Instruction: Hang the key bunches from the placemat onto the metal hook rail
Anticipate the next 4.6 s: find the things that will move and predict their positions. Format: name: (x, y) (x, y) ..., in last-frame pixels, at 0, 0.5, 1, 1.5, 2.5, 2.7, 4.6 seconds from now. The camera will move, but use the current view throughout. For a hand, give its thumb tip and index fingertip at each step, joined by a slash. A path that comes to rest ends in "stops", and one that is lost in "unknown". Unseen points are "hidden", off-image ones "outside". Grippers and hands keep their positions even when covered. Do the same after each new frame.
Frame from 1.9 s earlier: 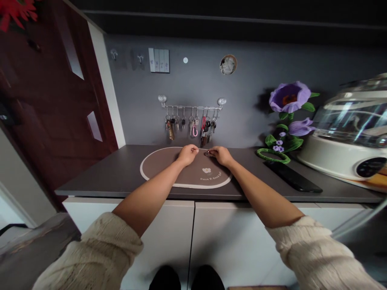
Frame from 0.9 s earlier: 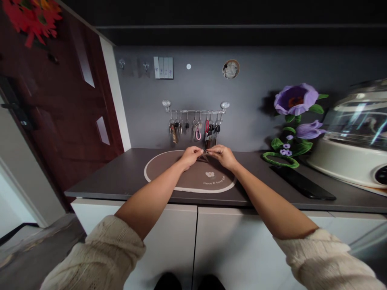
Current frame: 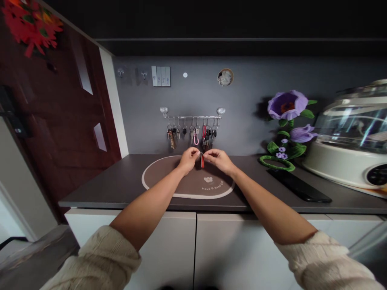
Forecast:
black keys with small red tag: (201, 160) (205, 157) (219, 144) (221, 133) (223, 135) (218, 133) (215, 131)
left hand: (200, 152)/(200, 153) (201, 153)/(201, 153) (202, 156)/(202, 158) (201, 157)/(201, 159) (200, 156)/(200, 158) (201, 155)/(198, 149) (186, 130)/(177, 129)
right hand: (205, 156)/(205, 156) (208, 153)/(208, 154) (220, 138)/(221, 140) (223, 126)/(223, 127) (223, 132)/(223, 133) (221, 135)/(225, 131) (204, 130)/(217, 127)

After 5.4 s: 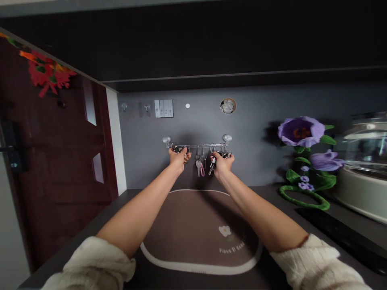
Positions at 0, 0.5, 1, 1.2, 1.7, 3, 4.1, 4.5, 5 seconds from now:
key bunch with brown fob: (177, 152) (182, 157) (173, 205) (169, 208) (167, 212) (165, 208) stops
black and silver key bunch: (179, 151) (179, 151) (174, 201) (173, 204) (169, 205) stops
black-headed key on ring: (187, 155) (186, 158) (179, 203) (176, 207) stops
keys with pink loop strap: (201, 168) (201, 168) (201, 168) (201, 168) (202, 162) (195, 208) stops
black keys with small red tag: (226, 156) (224, 140) (224, 185) (224, 206) hidden hidden hidden hidden hidden
key cluster with red strap and dark fobs: (215, 162) (216, 152) (219, 199) (220, 226) (217, 221) stops
left hand: (187, 147)/(177, 146) (190, 151)/(183, 148) (184, 196)/(178, 197) (180, 202)/(172, 198) (179, 203)/(169, 200) (171, 189)/(166, 187) (166, 171)/(166, 193) (164, 179)/(166, 180) (169, 190)/(168, 193)
right hand: (214, 151)/(229, 150) (214, 142)/(229, 133) unknown

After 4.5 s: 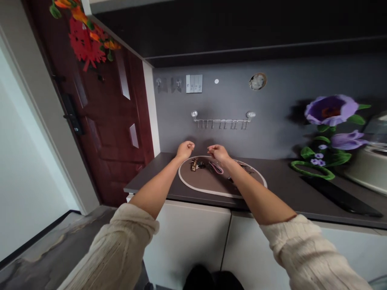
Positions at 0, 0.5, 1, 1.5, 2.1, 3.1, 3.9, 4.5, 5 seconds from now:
key bunch with brown fob: (194, 165) (194, 165) (194, 165) (190, 164) (191, 161) (196, 160) (199, 155) (202, 150) (198, 136)
left hand: (194, 145)/(195, 146) (196, 155)/(195, 158) (196, 158)/(196, 158) (195, 156)/(195, 154) (196, 155)/(196, 151) (199, 152)/(199, 148) (197, 147)/(198, 149) (191, 145)/(192, 146) (190, 147)/(191, 149)
right hand: (210, 150)/(208, 149) (204, 158)/(202, 157) (204, 160)/(202, 159) (205, 160)/(202, 158) (202, 157)/(201, 157) (203, 148)/(201, 148) (202, 147)/(200, 146) (201, 140)/(201, 142) (201, 127)/(201, 127)

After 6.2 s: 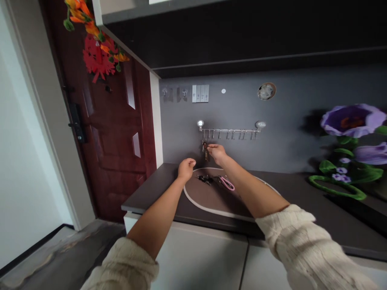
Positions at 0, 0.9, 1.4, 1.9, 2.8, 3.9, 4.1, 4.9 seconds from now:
black and silver key bunch: (203, 178) (203, 178) (204, 179) (204, 175) (207, 175) (210, 146) stops
left hand: (195, 163)/(196, 163) (199, 178)/(202, 178) (200, 174)/(201, 173) (203, 170)/(202, 168) (207, 170)/(205, 168) (200, 169)/(202, 169) stops
right hand: (207, 149)/(207, 146) (211, 176)/(209, 174) (211, 176)/(209, 174) (208, 173)/(207, 172) (209, 170)/(209, 171) (213, 140)/(213, 140) (212, 138)/(212, 138) (211, 141)/(211, 141)

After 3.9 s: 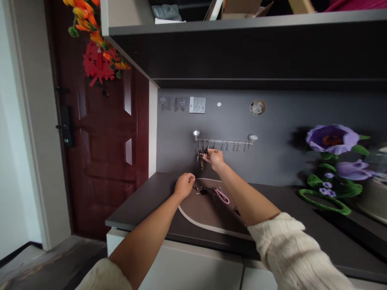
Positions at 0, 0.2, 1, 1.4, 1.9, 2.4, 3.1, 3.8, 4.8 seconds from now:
small silver key bunch: hidden hidden hidden (198, 190) (198, 190) (201, 180) (203, 179) (205, 181) (207, 161)
left hand: (194, 179)/(196, 179) (193, 178)/(195, 179) (192, 180)/(195, 178) (194, 188)/(199, 185) (195, 187)/(196, 188) (195, 179)/(197, 180) (198, 177)/(199, 177) (202, 182)/(202, 181) (199, 181)/(200, 184)
right hand: (208, 150)/(208, 150) (207, 148)/(207, 148) (205, 151)/(206, 151) (208, 159)/(209, 157) (210, 172)/(210, 170) (207, 178)/(206, 177) (207, 177)/(205, 178) (207, 174)/(208, 175) unknown

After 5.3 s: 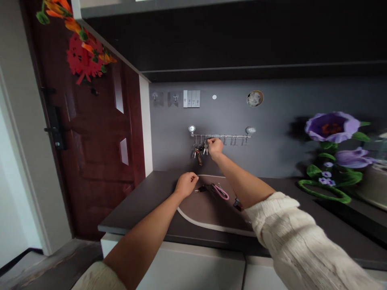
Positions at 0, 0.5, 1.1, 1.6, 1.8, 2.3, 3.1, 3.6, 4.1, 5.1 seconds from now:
black-headed key on ring: (201, 188) (201, 188) (201, 188) (201, 187) (201, 186) (208, 174) (209, 173) (213, 175) (216, 172) (211, 147)
left hand: (198, 177)/(199, 180) (197, 177)/(198, 179) (201, 183)/(200, 184) (205, 191)/(205, 187) (204, 189)/(204, 186) (209, 174)/(207, 172) (210, 175)/(210, 172) (214, 178)/(211, 174) (206, 175)/(206, 177) (206, 177)/(207, 180)
right hand: (209, 140)/(207, 142) (209, 145)/(207, 145) (212, 150)/(208, 149) (216, 167)/(213, 167) (217, 172)/(213, 172) (213, 177)/(210, 172) (214, 172)/(211, 173) (216, 171)/(214, 172) (218, 166)/(216, 167) (215, 142)/(213, 142)

